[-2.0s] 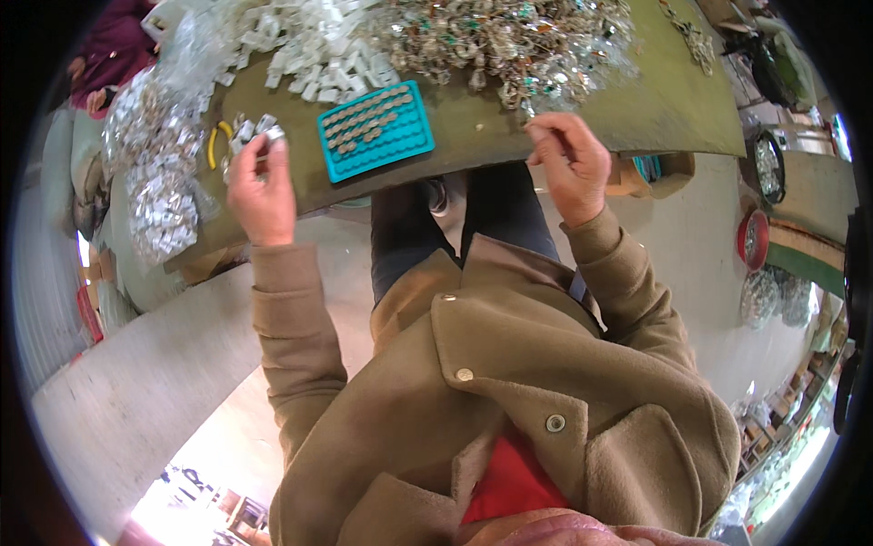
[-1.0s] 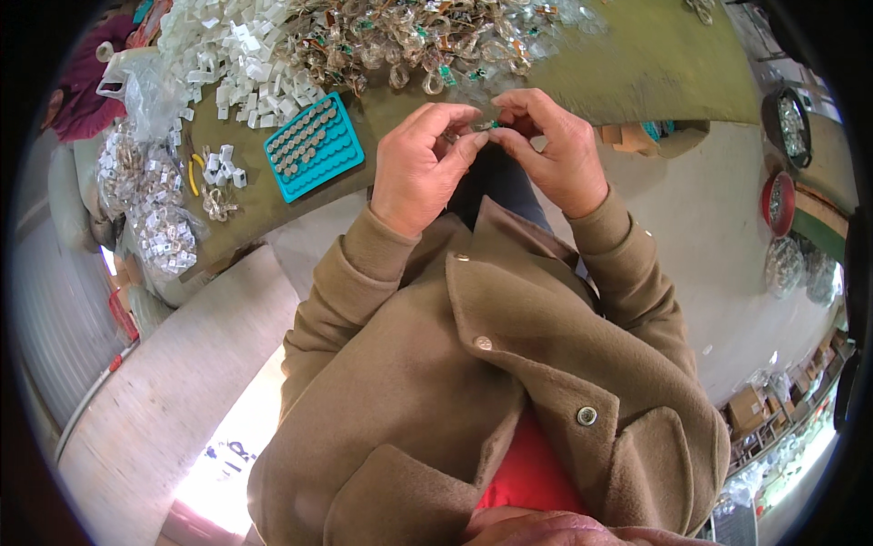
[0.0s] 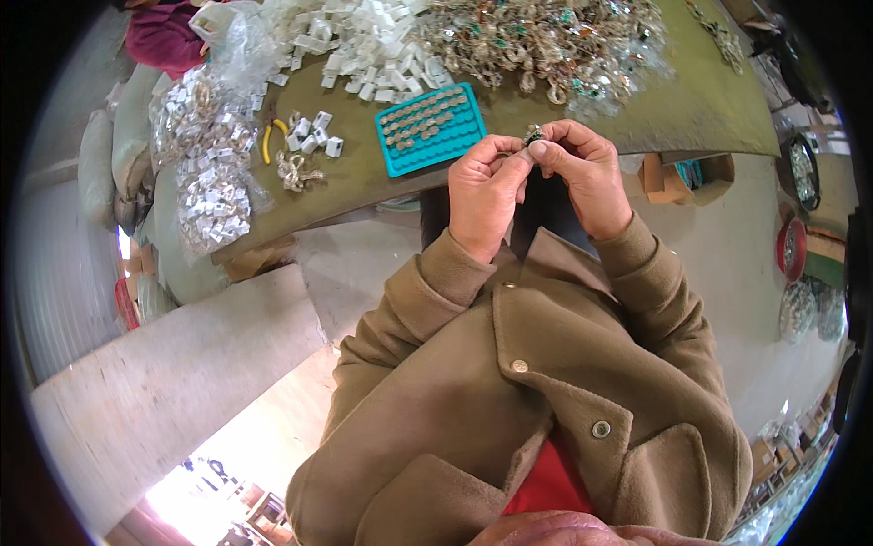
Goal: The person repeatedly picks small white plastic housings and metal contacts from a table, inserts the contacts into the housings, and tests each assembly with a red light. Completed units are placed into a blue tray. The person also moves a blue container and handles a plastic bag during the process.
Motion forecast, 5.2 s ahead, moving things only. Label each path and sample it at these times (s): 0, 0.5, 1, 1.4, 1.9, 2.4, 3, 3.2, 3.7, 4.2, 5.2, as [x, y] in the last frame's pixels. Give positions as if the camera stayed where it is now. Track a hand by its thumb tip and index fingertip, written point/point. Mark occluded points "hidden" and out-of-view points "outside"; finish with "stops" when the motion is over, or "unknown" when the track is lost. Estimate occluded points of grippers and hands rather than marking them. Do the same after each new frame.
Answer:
coiled LED string with green circuit board: [532, 139] [501, 158] [499, 161] [486, 181] [466, 201] [448, 220] [473, 197] [474, 194] [475, 184] [476, 174] [477, 202]
white hinged plastic housing: hidden hidden hidden [355, 100] [406, 140] [401, 161] [434, 148] [437, 145] [438, 144] [410, 160] [441, 176]
left hand: [528, 151]/[528, 150] [483, 158]/[485, 155] [370, 91]/[362, 85] [357, 116]/[363, 111] [420, 169]/[415, 155] [403, 187]/[400, 162] [428, 176]/[426, 148] [431, 171]/[431, 145] [434, 167]/[436, 151] [406, 171]/[420, 163] [442, 184]/[450, 177]
right hand: [536, 144]/[534, 140] [516, 123]/[514, 123] [502, 139]/[504, 139] [479, 146]/[484, 147] [443, 140]/[440, 141] [430, 178]/[427, 178] [447, 174]/[449, 173] [450, 171]/[453, 172] [448, 172]/[450, 165] [456, 178]/[452, 168] [458, 113]/[454, 108]

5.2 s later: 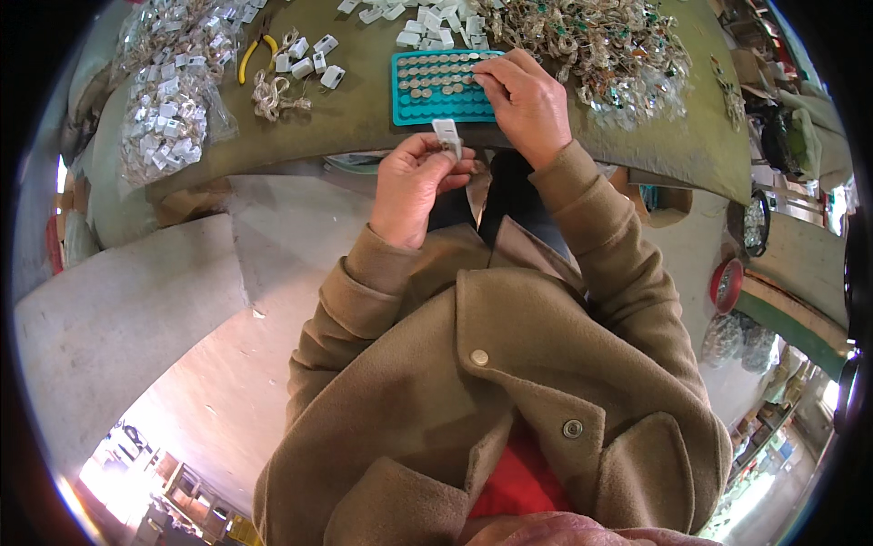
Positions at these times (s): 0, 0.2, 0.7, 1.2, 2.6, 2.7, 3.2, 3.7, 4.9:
coiled LED string with green circuit board: [480, 175] [484, 175] [469, 156] [473, 161] [477, 158] [480, 165] [479, 176] [479, 180] [488, 177]
white hinged plastic housing: [447, 138] [448, 132] [435, 108] [448, 102] [446, 104] [454, 107] [462, 114] [466, 117] [492, 117]
left hand: [447, 147]/[455, 141] [448, 147]/[456, 139] [427, 128]/[438, 116] [443, 129]/[452, 115] [443, 128]/[454, 118] [450, 133]/[461, 122] [454, 140]/[463, 128] [458, 143]/[467, 130] [480, 136]/[495, 129]
right hand: [485, 79]/[483, 72] [483, 79]/[480, 74] [478, 86]/[471, 76] [462, 127]/[468, 115] [472, 112]/[474, 98] [473, 120]/[474, 111] [481, 136]/[482, 129] [478, 132]/[474, 128] [487, 121]/[487, 129]

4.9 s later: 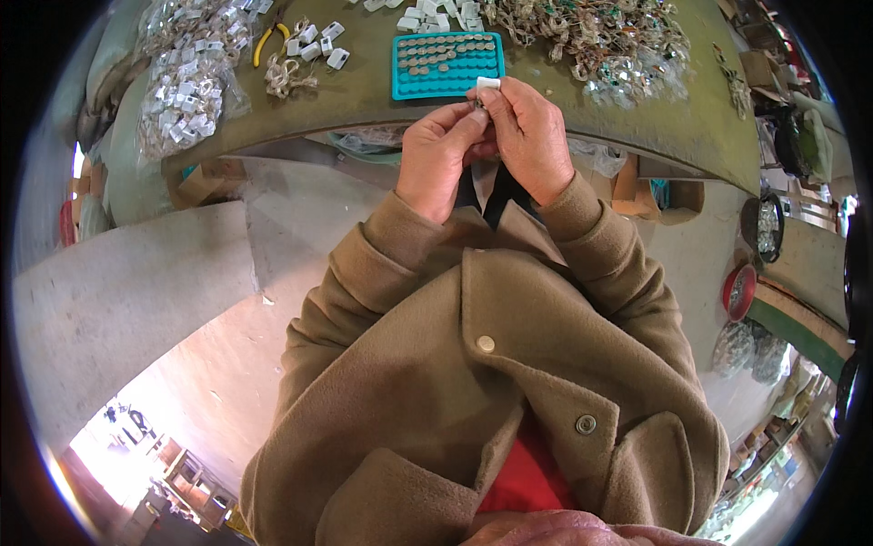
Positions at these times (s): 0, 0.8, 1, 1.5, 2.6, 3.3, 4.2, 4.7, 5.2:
coiled LED string with green circuit board: [483, 147] [508, 155] [515, 158] [551, 177] [531, 189] [523, 181] [496, 167] hidden hidden
white hinged plastic housing: [486, 90] [497, 116] [516, 129] [557, 152] [543, 140] [538, 134] [512, 125] [397, 39] [341, 58]
left hand: [473, 107]/[490, 103] [476, 105]/[496, 117] [493, 111]/[515, 133] [552, 149]/[560, 152] [532, 130]/[553, 144] [524, 124]/[540, 138] [501, 112]/[509, 126] [400, 50]/[391, 35] [347, 69]/[332, 50]
right hand: [480, 93]/[482, 103] [497, 138]/[488, 99] [515, 140]/[515, 113] [592, 138]/[611, 112] [606, 136]/[607, 129] [554, 137]/[552, 129] [534, 123]/[532, 119] [585, 38]/[581, 30] [575, 16]/outside

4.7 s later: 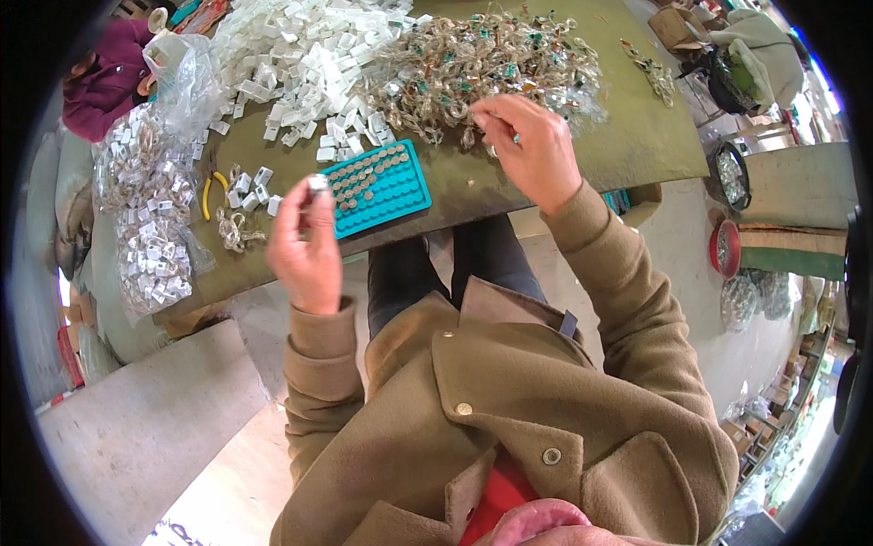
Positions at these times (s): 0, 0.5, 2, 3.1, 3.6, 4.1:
white hinged plastic housing: [318, 183] [278, 198] hidden hidden hidden hidden
coiled LED string with green circuit board: hidden hidden [371, 177] [407, 237] [433, 231] [429, 229]
left hand: [324, 195]/[312, 180] [287, 208]/[269, 193] [385, 190]/[376, 162] [402, 232]/[404, 234] [314, 169]/[316, 161] [309, 160]/[307, 151]
right hand: [485, 120]/[480, 113] [472, 96]/[457, 75] [378, 171]/[377, 156] [423, 190]/[421, 188] [429, 190]/[435, 190] [420, 196]/[424, 197]

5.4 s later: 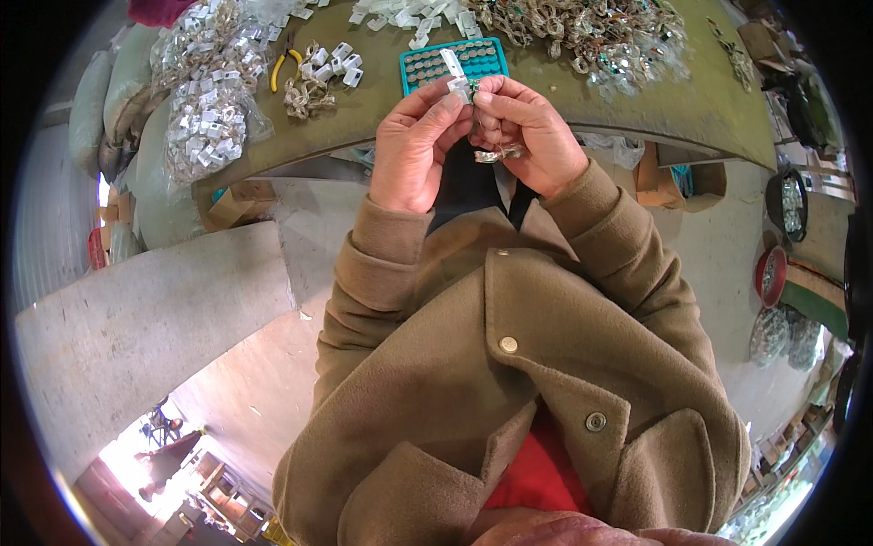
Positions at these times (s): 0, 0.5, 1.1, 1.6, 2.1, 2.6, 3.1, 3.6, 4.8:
coiled LED string with green circuit board: [494, 150] [496, 148] [500, 134] [509, 119] [470, 135] [456, 134] [448, 135] hidden [439, 137]
white hinged plastic housing: [456, 75] [477, 71] [442, 85] [443, 89] [420, 107] [412, 101] [413, 96] [424, 93] [398, 105]
left hand: [449, 99]/[452, 80] [468, 102]/[468, 74] [435, 93]/[446, 88] [423, 96]/[442, 91] [423, 122]/[433, 111] [412, 119]/[422, 107] [411, 116]/[419, 103] [426, 118]/[430, 106] [399, 117]/[413, 117]
right hand: [483, 92]/[485, 97] [481, 96]/[484, 97] [484, 112]/[479, 93] [476, 117]/[480, 96] [457, 72]/[456, 68] [443, 79]/[437, 72] [448, 84]/[444, 73] [430, 110]/[435, 99] [450, 75]/[443, 70]

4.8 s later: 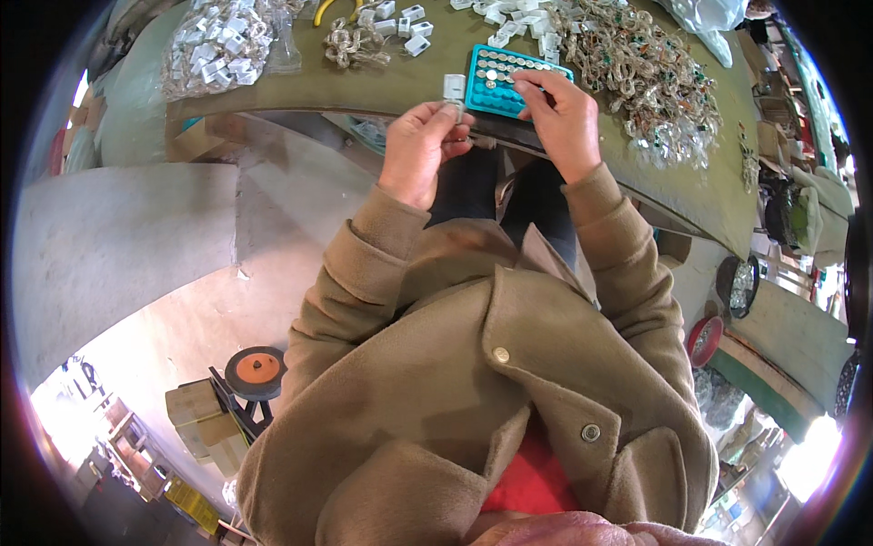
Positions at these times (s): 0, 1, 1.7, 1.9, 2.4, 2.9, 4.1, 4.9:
coiled LED string with green circuit board: [483, 142] [508, 159] [537, 174] [545, 179] [565, 191] [566, 209] [523, 207] [535, 211]
white hinged plastic housing: [454, 93] [498, 99] [545, 118] [558, 137] [559, 155] [567, 171] [541, 154] [557, 159]
left hand: [452, 106]/[463, 111] [492, 121]/[499, 114] [527, 137]/[536, 131] [533, 139]/[547, 141] [540, 144]/[547, 143] [553, 159]/[561, 167] [532, 146]/[549, 157] [548, 145]/[559, 165]
right hand: [520, 87]/[513, 79] [510, 114]/[508, 107] [546, 128]/[535, 128] [561, 128]/[539, 132] [569, 164]/[552, 141] [578, 169]/[563, 152] [576, 173]/[580, 153] [570, 164]/[571, 155]

